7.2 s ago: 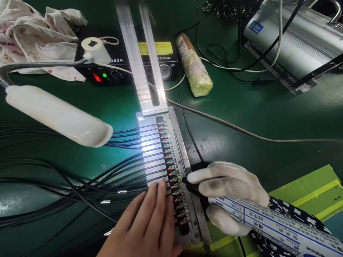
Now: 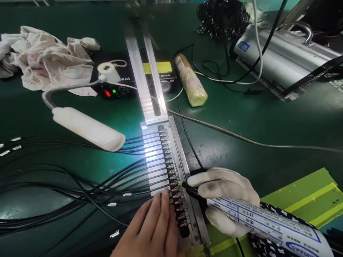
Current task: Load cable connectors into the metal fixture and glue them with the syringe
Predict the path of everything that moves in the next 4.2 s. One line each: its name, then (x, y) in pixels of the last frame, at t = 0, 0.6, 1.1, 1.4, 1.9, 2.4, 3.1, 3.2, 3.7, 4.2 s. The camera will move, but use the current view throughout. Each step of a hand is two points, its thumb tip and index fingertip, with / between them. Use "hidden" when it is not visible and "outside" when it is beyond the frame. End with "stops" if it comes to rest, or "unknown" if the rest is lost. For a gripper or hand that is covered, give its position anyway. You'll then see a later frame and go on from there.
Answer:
glue syringe with blue and white label: (257, 219) (187, 85) (165, 78) (177, 80) (156, 105) (156, 105) (158, 108) (157, 107) (214, 99) (270, 146)
metal fixture holding cable connectors: (161, 148) (157, 140) (168, 132) (172, 131) (174, 128) (174, 129) (174, 130) (174, 130) (173, 133) (160, 132)
left hand: (186, 235)/(180, 198) (141, 133)/(138, 130) (153, 133)/(152, 134) (140, 103)/(144, 110) (137, 92)/(147, 104) (137, 94)/(141, 105) (138, 100)/(133, 82) (137, 100)/(133, 83) (161, 111)/(156, 116) (149, 110)/(146, 115)
right hand: (209, 214)/(205, 195) (170, 70)/(173, 59) (158, 49)/(155, 51) (171, 59)/(171, 53) (151, 83)/(144, 88) (151, 84)/(145, 88) (152, 86)/(145, 89) (152, 85)/(144, 89) (194, 82)/(198, 75) (234, 125)/(235, 118)

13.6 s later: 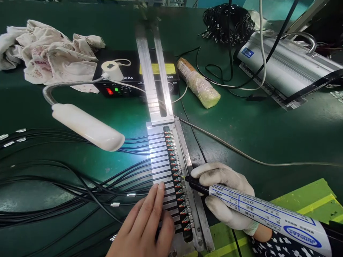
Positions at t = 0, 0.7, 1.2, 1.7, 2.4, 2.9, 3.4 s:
glue syringe with blue and white label: (260, 212) (259, 210) (258, 210) (257, 211) (255, 209) outside (270, 249)
left hand: (167, 225)/(167, 217) (167, 223)/(167, 217) (166, 223)/(166, 218) (166, 227)/(167, 219) (166, 226)/(167, 220) (172, 244)/(175, 230) (175, 254)/(175, 231)
right hand: (204, 200)/(204, 184) (205, 201)/(204, 183) (204, 202)/(203, 184) (203, 202)/(202, 181) (202, 201)/(202, 179) (206, 225)/(205, 194) (206, 225)/(207, 204)

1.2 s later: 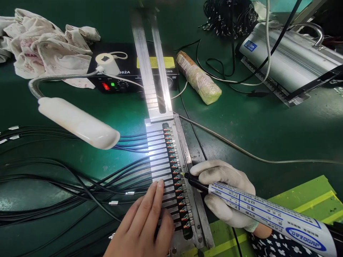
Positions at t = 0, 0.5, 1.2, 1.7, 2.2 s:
glue syringe with blue and white label: (260, 210) (260, 210) (257, 209) outside (272, 250)
left hand: (165, 221)/(165, 217) (165, 225)/(166, 217) (165, 224)/(166, 218) (171, 242)/(174, 228) (174, 252)/(174, 229)
right hand: (204, 200)/(203, 183) (203, 200)/(202, 180) (202, 200)/(202, 177) (206, 225)/(205, 193) (206, 224)/(207, 203)

